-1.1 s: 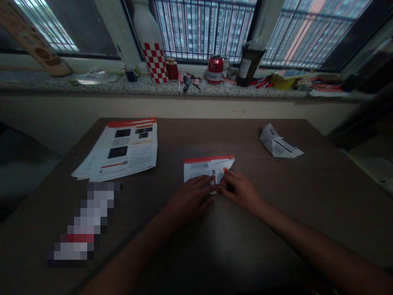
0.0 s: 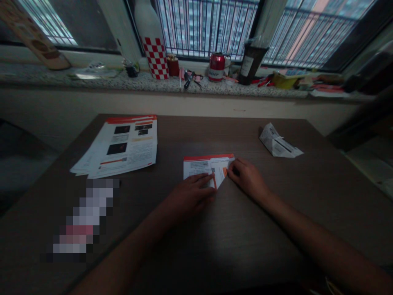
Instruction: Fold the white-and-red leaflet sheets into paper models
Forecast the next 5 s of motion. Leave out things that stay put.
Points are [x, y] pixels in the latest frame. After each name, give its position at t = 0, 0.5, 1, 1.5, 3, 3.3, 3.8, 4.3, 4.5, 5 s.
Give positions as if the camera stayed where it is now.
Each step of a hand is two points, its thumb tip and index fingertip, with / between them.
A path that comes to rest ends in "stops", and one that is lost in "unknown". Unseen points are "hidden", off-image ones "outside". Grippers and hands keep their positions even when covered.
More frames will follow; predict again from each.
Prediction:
left hand: [210, 200]/[215, 194] [210, 200]/[216, 194] [210, 200]/[216, 194] [210, 201]/[220, 187] [210, 202]/[220, 188] [209, 205]/[219, 191] [209, 203]/[218, 194] [208, 204]/[218, 194] [206, 202]/[216, 192] [203, 200]/[210, 191]
right hand: [229, 170]/[230, 173] [237, 157]/[237, 160] [226, 197]/[215, 178] [230, 183]/[223, 166] [217, 180]/[215, 156] [217, 180]/[215, 156] [216, 182]/[215, 156] [223, 189]/[215, 178] [222, 190]/[216, 178] [220, 191]/[217, 176]

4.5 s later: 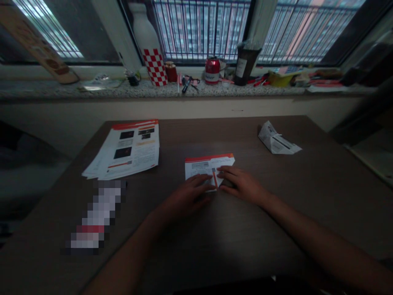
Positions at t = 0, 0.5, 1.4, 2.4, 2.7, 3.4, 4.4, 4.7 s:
left hand: [206, 200]/[216, 190] [204, 198]/[211, 189] [197, 187]/[200, 184] [210, 170]/[212, 165] [210, 170]/[211, 165] [204, 196]/[214, 182] [208, 200]/[216, 180] [210, 199]/[217, 179]
right hand: [222, 188]/[216, 177] [220, 189]/[217, 175] [226, 200]/[217, 191] [226, 201]/[216, 192] [226, 200]/[215, 191] [227, 201]/[215, 190] [228, 202]/[218, 192] [227, 201]/[218, 188]

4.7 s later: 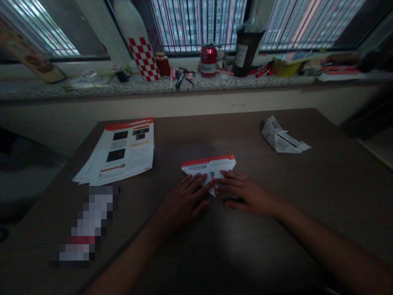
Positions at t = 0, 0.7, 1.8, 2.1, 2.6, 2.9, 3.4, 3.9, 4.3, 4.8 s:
right hand: [227, 206]/[217, 192] [219, 189]/[210, 176] [219, 188]/[209, 174] [218, 188]/[209, 177] [219, 188]/[209, 177] [217, 188]/[210, 173] [217, 188]/[210, 172] [216, 190]/[208, 173] [215, 191]/[208, 172] [214, 193]/[208, 172]

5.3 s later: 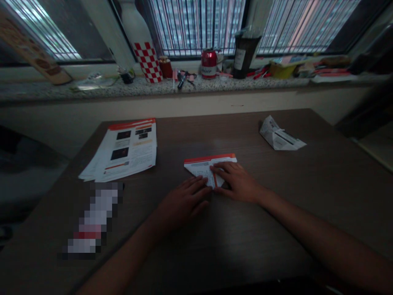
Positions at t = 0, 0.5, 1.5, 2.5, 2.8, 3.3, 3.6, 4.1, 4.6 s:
left hand: [207, 204]/[213, 190] [207, 208]/[214, 192] [203, 202]/[210, 189] [198, 195]/[201, 181] [196, 193]/[201, 183] [193, 191]/[199, 179] [194, 191]/[199, 179] stops

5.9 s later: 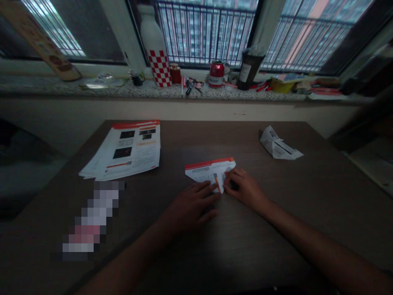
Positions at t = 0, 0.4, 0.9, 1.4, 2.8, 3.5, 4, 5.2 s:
white-and-red leaflet sheet with a red edge: [212, 174] [212, 173] [212, 174] [211, 173] [213, 185] [215, 184] [216, 185] [213, 187]
left hand: [217, 214]/[223, 198] [217, 211]/[222, 197] [217, 212]/[223, 196] [215, 205]/[219, 191] [209, 198]/[211, 182] [212, 203]/[216, 187] [211, 203]/[216, 189] [206, 188]/[208, 183]
right hand: [225, 186]/[225, 185] [235, 164]/[235, 167] [237, 162]/[237, 163] [233, 183]/[226, 175] [227, 193]/[219, 182] [229, 195]/[220, 183] [228, 204]/[220, 189] [223, 183]/[223, 182]

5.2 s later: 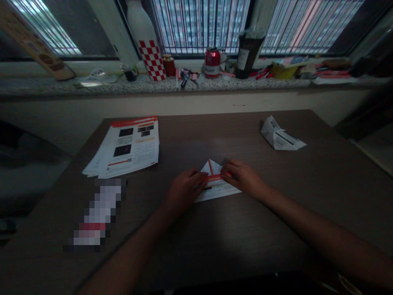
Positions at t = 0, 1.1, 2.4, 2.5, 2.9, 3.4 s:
white-and-red leaflet sheet with a red edge: [213, 181] [219, 187] [220, 184] stops
left hand: [206, 182]/[208, 177] [213, 200]/[221, 185] [219, 203]/[221, 182] [219, 202]/[221, 182] stops
right hand: [223, 176]/[223, 175] [221, 169]/[219, 163] [228, 190]/[218, 179] [228, 190]/[218, 179] [229, 187]/[219, 180] [228, 174]/[227, 175]

